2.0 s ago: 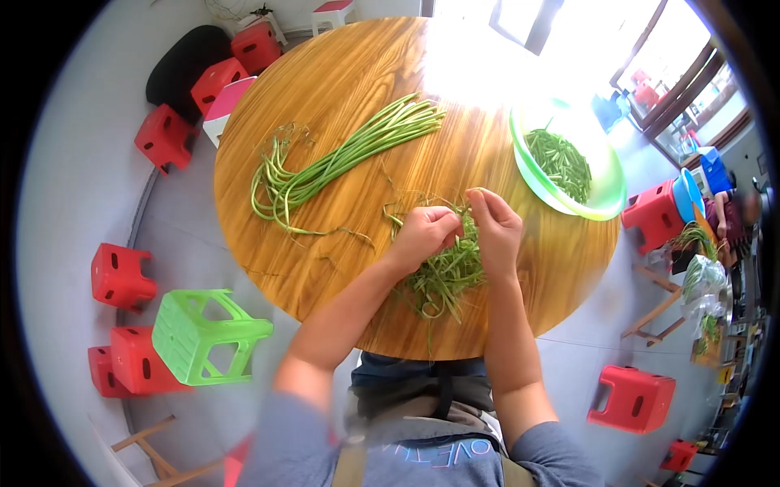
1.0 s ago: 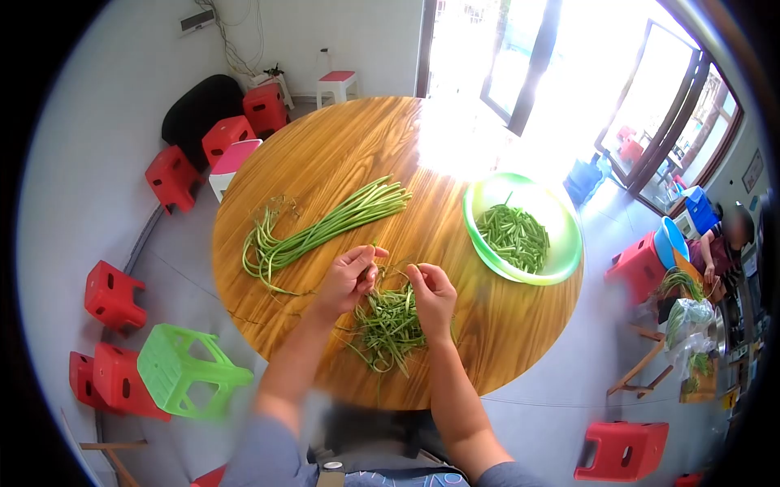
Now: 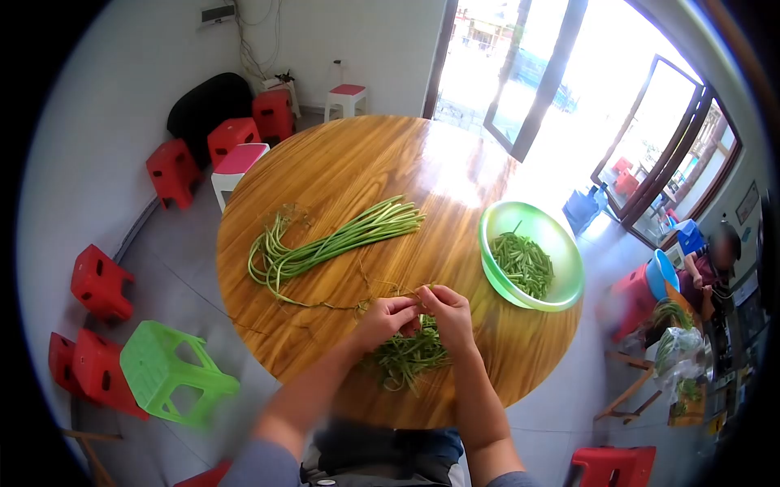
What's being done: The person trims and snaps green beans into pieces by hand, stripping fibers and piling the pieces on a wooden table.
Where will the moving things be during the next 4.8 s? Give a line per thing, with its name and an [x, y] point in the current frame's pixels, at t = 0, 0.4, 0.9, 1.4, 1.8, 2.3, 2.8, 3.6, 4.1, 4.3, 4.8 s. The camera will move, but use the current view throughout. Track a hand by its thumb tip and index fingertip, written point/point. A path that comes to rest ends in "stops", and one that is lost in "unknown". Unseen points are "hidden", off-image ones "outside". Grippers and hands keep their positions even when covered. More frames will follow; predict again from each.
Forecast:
short green garlic scape: [414, 304] [415, 304] [401, 299] [393, 285] [415, 301] [410, 310] [346, 278] [417, 307] [396, 301] stops
left hand: [419, 308]/[426, 312] [411, 306]/[416, 313] [402, 297]/[409, 310] [390, 287]/[404, 283] [413, 306]/[423, 307] [406, 300]/[416, 308] [328, 258]/[342, 254] [417, 309]/[424, 315] [395, 296]/[403, 308] [395, 297]/[403, 307] [399, 291]/[414, 295]
right hand: [424, 290]/[419, 293] [427, 288]/[420, 290] [411, 302]/[410, 294] [467, 275]/[464, 270] [426, 288]/[418, 291] [421, 299]/[423, 292] [415, 320]/[414, 321] [433, 286]/[425, 286] [404, 307]/[403, 295] [405, 304]/[403, 293] [458, 278]/[454, 275]

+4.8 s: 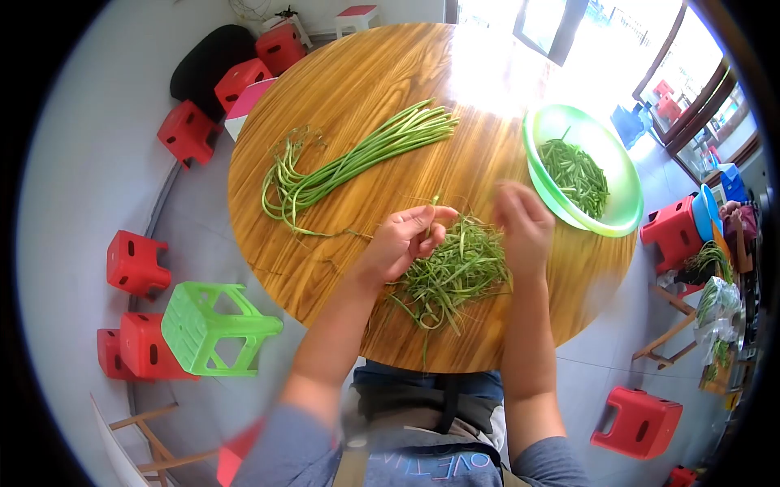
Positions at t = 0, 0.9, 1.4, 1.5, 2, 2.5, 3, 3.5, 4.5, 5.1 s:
short green garlic scape: [431, 219] [432, 207] [433, 214] [444, 223] [456, 229] [432, 223] [427, 219] hidden hidden hidden
long green garlic scape: hidden hidden hidden hidden hidden hidden hidden hidden [334, 165] [315, 194]
left hand: [431, 209]/[450, 213] [425, 202]/[440, 211] [426, 209]/[445, 222] [436, 218]/[451, 233] [448, 229]/[458, 239] [430, 219]/[434, 235] [427, 215]/[436, 220] [464, 240]/[444, 208] [379, 189]/[387, 191] [374, 180]/[411, 182]
right hand: [504, 192]/[499, 187] [444, 226]/[447, 220] [468, 201]/[455, 208] [461, 204]/[450, 208] [469, 203]/[466, 203] [439, 224]/[441, 218] [466, 221]/[466, 220] [489, 193]/[484, 191] [357, 162]/[354, 162] [377, 155]/[360, 138]

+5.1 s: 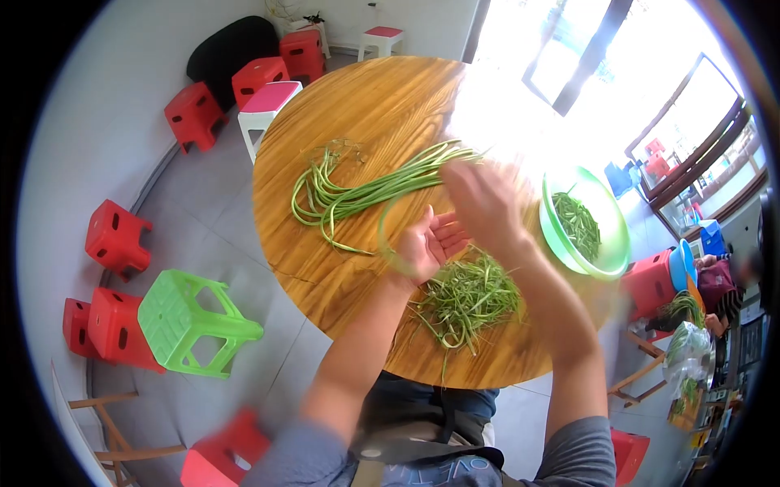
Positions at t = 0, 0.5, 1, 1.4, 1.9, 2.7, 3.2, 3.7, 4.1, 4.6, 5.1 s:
long green garlic scape: [388, 209] [433, 287] [436, 296] [446, 301] [446, 300] [446, 296] [447, 303] [453, 295] [427, 284] [435, 290] [441, 299]
left hand: [427, 206]/[458, 214] [471, 237]/[480, 240] [479, 253]/[485, 259] [488, 260]/[498, 268] [485, 259]/[489, 272] [474, 239]/[486, 240] [482, 251]/[492, 257] [472, 241]/[481, 249] [422, 206]/[432, 208] [441, 213]/[454, 216] [467, 236]/[484, 247]
right hand: [452, 187]/[444, 169] [500, 248]/[503, 234] [522, 242]/[523, 230] [505, 246]/[501, 243] [501, 249]/[494, 241] [506, 248]/[506, 246] [538, 244]/[527, 236] [493, 257]/[496, 252] [514, 269]/[511, 267] [547, 274]/[553, 274] [560, 223]/[562, 215]

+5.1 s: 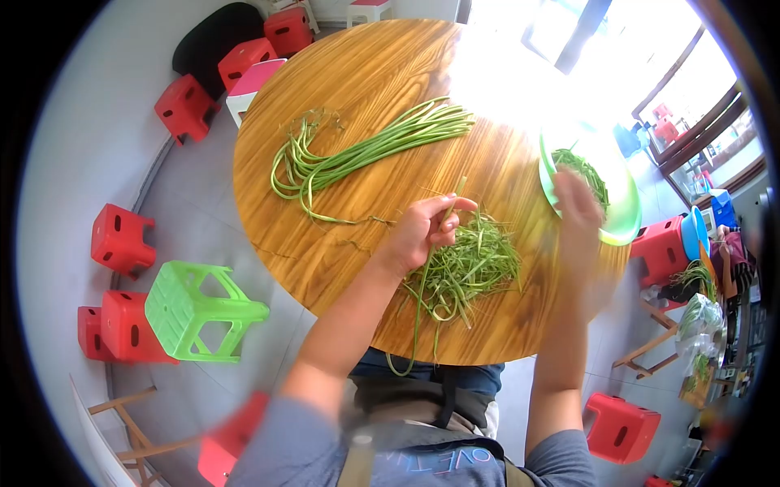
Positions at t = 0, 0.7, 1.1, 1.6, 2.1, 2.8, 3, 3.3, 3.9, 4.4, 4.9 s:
long green garlic scape: [425, 268] [437, 273] [437, 265] [429, 267] [449, 258] [413, 229] [417, 231] [439, 237] [450, 253] [439, 259] [438, 259]
left hand: [450, 196]/[470, 208] [466, 218]/[477, 227] [458, 209]/[469, 220] [454, 199]/[469, 202] [472, 215]/[480, 220] [396, 165]/[414, 161] [398, 167]/[418, 163] [444, 188]/[462, 194] [469, 217]/[478, 226] [466, 214]/[472, 228] [459, 202]/[475, 205]
right hand: [556, 178]/[559, 170] [496, 191]/[484, 191] [468, 214]/[467, 207] [558, 183]/[549, 178] [483, 207]/[487, 202] [467, 233]/[471, 228] [472, 221]/[472, 211] [481, 207]/[478, 196] [498, 195]/[485, 196] [473, 215]/[473, 204] [573, 182]/[563, 176]

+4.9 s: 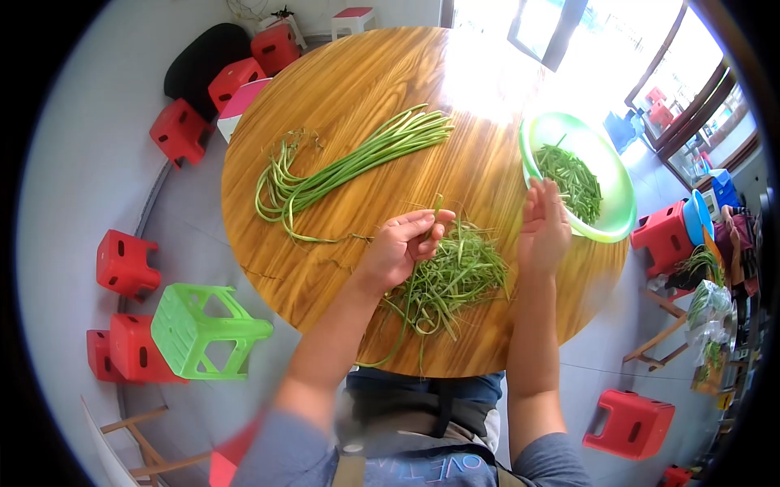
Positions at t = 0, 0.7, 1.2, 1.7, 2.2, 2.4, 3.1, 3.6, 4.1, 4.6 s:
long green garlic scape: [413, 274] [422, 255] [420, 256] [437, 260] [423, 267] [425, 255] [417, 246] [419, 247] [432, 265] [402, 267]
left hand: [430, 214]/[448, 216] [410, 200]/[423, 197] [423, 208]/[439, 219] [445, 231]/[463, 242] [432, 226]/[443, 239] [430, 221]/[444, 232] [429, 211]/[447, 219] [431, 213]/[446, 224] [442, 227]/[456, 237] [401, 196]/[420, 200]
right hand: [550, 182]/[540, 176] [463, 241]/[464, 234] [464, 214]/[459, 202] [474, 203]/[464, 205] [432, 241]/[431, 234] [453, 220]/[456, 211] [509, 189]/[493, 194] [457, 211]/[455, 203] [468, 210]/[472, 205] [452, 243]/[451, 240]

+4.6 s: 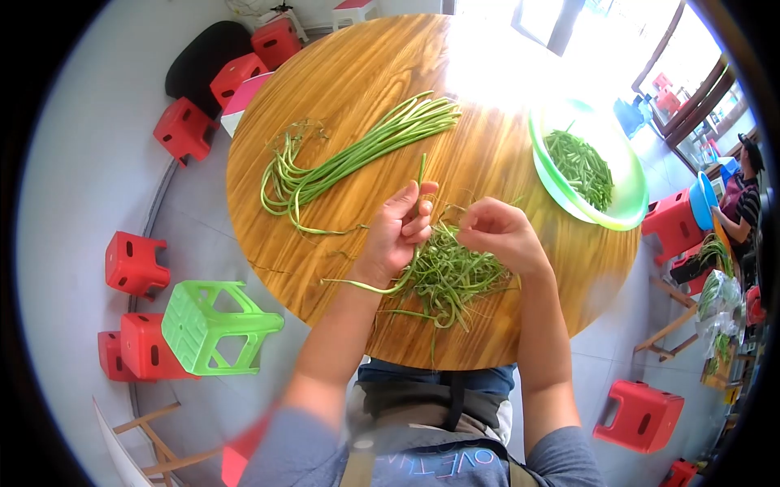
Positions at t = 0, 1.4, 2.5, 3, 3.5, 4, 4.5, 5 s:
long green garlic scape: [412, 258] [418, 265] [428, 239] [437, 233] [400, 232] [380, 260] [401, 259] [422, 266]
left hand: [409, 185]/[428, 188] [437, 210]/[449, 219] [442, 208]/[460, 210] [443, 212]/[452, 222] [383, 179]/[398, 175] [399, 182]/[419, 196] [417, 188]/[432, 208] [446, 208]/[454, 231]
right hand: [463, 233]/[462, 230] [482, 194]/[474, 190] [543, 175]/[519, 178] [462, 215]/[462, 209] [511, 225]/[504, 228] [452, 241]/[459, 239] [451, 230]/[458, 235] [465, 206]/[461, 191]

